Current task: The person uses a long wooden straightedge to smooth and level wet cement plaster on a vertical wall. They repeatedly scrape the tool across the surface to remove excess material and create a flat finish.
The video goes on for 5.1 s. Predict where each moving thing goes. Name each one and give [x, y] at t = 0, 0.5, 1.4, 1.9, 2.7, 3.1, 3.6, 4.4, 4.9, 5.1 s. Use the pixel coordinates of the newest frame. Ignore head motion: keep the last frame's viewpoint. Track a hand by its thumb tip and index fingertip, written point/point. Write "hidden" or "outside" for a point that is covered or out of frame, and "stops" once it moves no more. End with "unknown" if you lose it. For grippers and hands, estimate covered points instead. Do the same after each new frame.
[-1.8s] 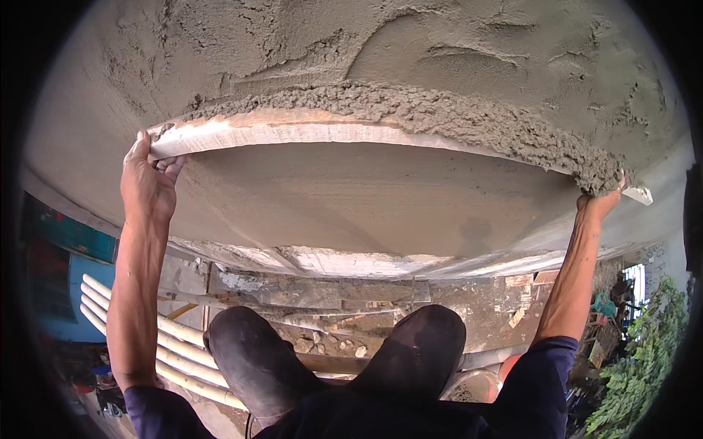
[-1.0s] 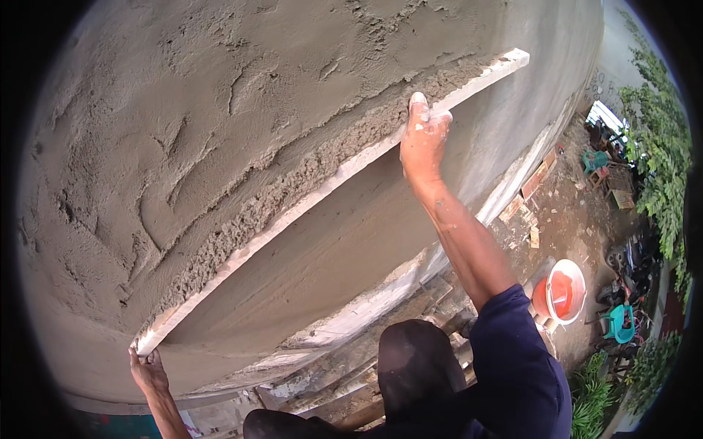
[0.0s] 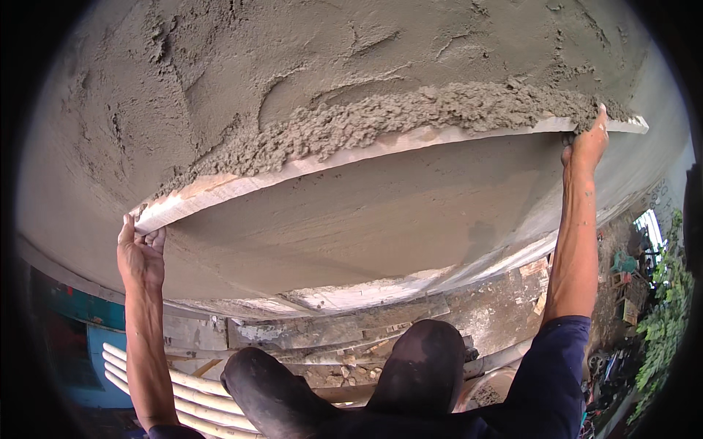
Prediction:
long wooden straightedge: [368, 149] [270, 204] [261, 196] [372, 279] [333, 410] hidden hidden hidden outside outside
left hand: [127, 213]/[140, 209] [122, 246]/[130, 243] [118, 237]/[125, 236] [155, 298]/[160, 294] unknown
right hand: [588, 108]/[591, 105] [526, 122]/[518, 131] [550, 116]/[536, 138] [479, 249]/[485, 245] [476, 401]/[458, 400] [507, 434]/[487, 426] outside [504, 390]/[455, 392] [570, 355]/[537, 362] [593, 338]/[555, 350]

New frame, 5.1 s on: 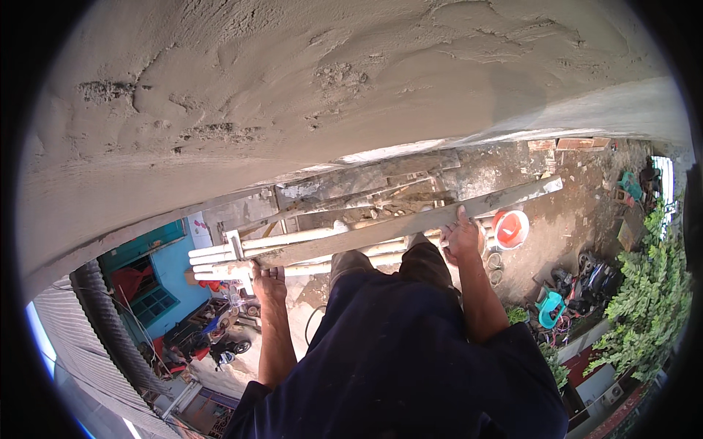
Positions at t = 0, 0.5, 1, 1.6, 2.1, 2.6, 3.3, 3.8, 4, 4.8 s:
long wooden straightedge: [384, 230] [383, 230] [368, 188] [378, 152] [399, 140] [407, 129] [380, 140] [387, 120] [382, 121] [360, 120]
left hand: [251, 262]/[259, 258] [286, 246]/[294, 242] [288, 202]/[295, 201] [319, 162]/[323, 161] [334, 151]/[337, 149] [367, 139]/[372, 137] [310, 161]/[316, 153] [342, 143]/[355, 137] [334, 143]/[350, 142] [295, 153]/[300, 144]
right hand: [466, 209]/[460, 209] [466, 210]/[459, 209] [421, 177]/[420, 179] [412, 143]/[411, 146] [436, 131]/[443, 135] [494, 113]/[494, 110] [429, 126]/[435, 128] [510, 106]/[508, 103] [515, 106]/[510, 105] [519, 105]/[521, 97]

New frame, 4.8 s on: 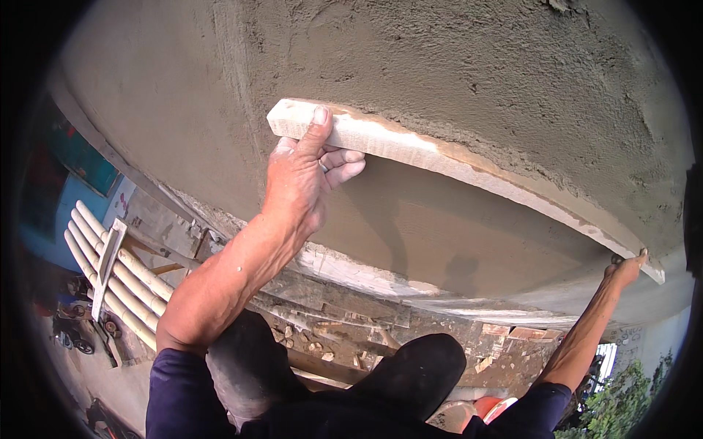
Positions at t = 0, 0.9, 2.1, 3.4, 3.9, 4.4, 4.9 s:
long wooden straightedge: [472, 167] [487, 155] [549, 194] [517, 142] [463, 89] [449, 49] [521, 7]
left hand: [322, 110]/[332, 122] [255, 91]/[236, 75] [179, 102]/[179, 75] [170, 82]/[166, 58] [189, 42]/[182, 15] [188, 24]/outside outside
right hand: [646, 248]/[640, 243] [646, 244]/[635, 238] [614, 229]/[611, 236] [647, 226]/[632, 224] [658, 235]/[656, 227] [664, 235]/[667, 228] [687, 235]/[681, 228]

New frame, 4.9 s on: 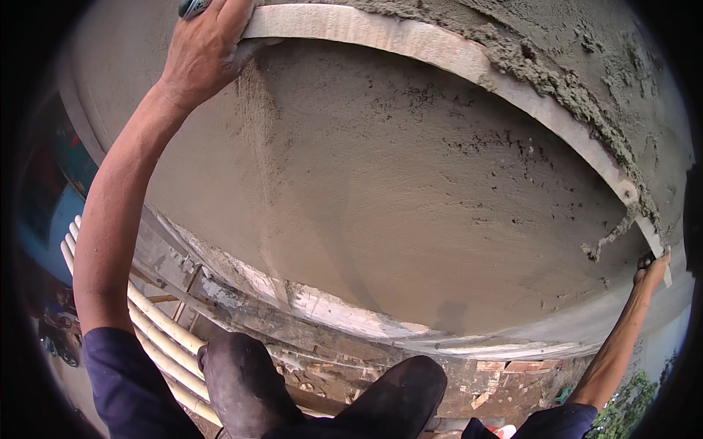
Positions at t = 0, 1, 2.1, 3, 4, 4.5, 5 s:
long wooden straightedge: [494, 77] [502, 111] [598, 144] [421, 300] [584, 223] [454, 324] [498, 408]
left hand: [252, 40]/[253, 9] [238, 50]/[243, 19] [286, 15]/outside [235, 223]/[225, 212] [308, 112]/[315, 82] [175, 202]/[181, 174] unknown
right hand: [667, 244]/[661, 239] [651, 251]/[644, 247] [671, 250]/[663, 252] [482, 309]/[478, 320] [650, 267]/[642, 266] [518, 347]/[509, 345] [484, 428]/[468, 430]

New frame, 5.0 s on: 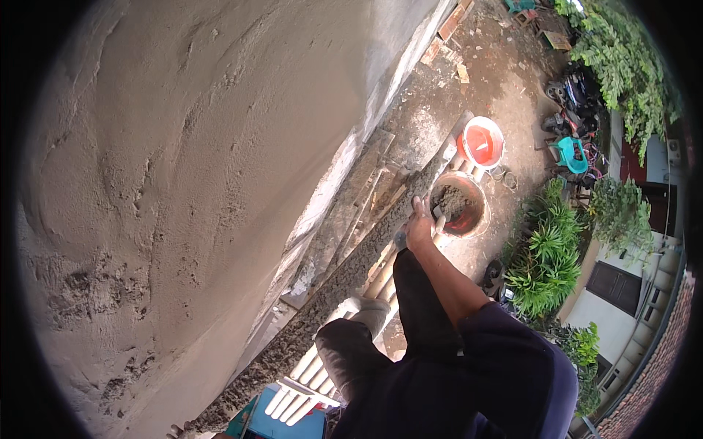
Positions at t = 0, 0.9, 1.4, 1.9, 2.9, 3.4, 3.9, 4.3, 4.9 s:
long wooden straightedge: [335, 291] [401, 231] [409, 230] [419, 239] [595, 286] [620, 319] hidden [427, 424] [426, 370]
wooden-handled trowel: [439, 219] [442, 213] [466, 226] [453, 209] [452, 242] [466, 244] [461, 246] [464, 232] [461, 218]
left hand: outside/[170, 436] [254, 410]/[188, 278] outside/[121, 314] unknown
right hand: [418, 201]/[420, 200] [431, 220]/[443, 220] [464, 251]/[476, 245] [451, 222]/[453, 228] [461, 278]/[472, 260] [471, 280]/[480, 265] [493, 334]/[522, 296] [474, 252]/[471, 253] [480, 240]/[478, 238]

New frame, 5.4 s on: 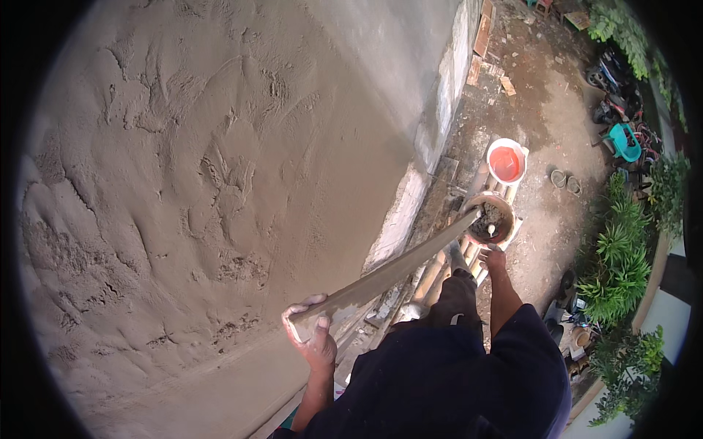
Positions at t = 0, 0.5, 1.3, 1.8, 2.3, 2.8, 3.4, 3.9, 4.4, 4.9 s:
long wooden straightedge: [384, 277] [368, 303] [350, 344] [343, 337] [351, 281] [345, 252] [335, 222] [334, 211] [334, 214] [329, 171]
left hand: [325, 318]/[305, 309] [342, 343]/[326, 319] [244, 411]/[252, 379] outside/[255, 430] [307, 384]/[313, 376] [313, 330]/[314, 326] [305, 308]/[308, 305] [295, 318]/[300, 312] [273, 349]/[272, 343] [275, 305]/[279, 296]
right hand: [488, 251]/[487, 246] [484, 300]/[484, 296] [442, 251]/[444, 268] [413, 232]/[410, 237] [382, 189]/[393, 184] [368, 179]/[375, 178] [361, 129]/[367, 130] [354, 130]/[372, 124] [339, 156]/[351, 160] [368, 53]/[376, 54]

